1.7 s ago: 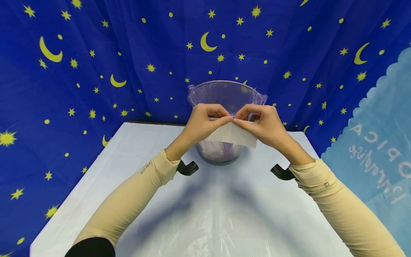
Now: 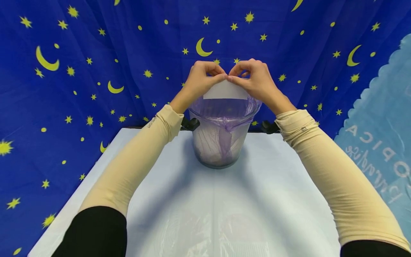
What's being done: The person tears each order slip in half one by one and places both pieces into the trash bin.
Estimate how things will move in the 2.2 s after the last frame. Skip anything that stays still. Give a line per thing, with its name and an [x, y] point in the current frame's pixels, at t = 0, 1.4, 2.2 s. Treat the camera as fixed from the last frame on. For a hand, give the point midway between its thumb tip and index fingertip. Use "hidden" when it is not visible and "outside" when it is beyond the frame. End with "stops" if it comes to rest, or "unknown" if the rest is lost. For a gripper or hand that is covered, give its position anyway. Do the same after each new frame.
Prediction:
white paper order slip: [226, 89] [225, 85] [203, 95]
left hand: [225, 75] [220, 84] [206, 81]
right hand: [227, 76] [226, 70] [250, 74]

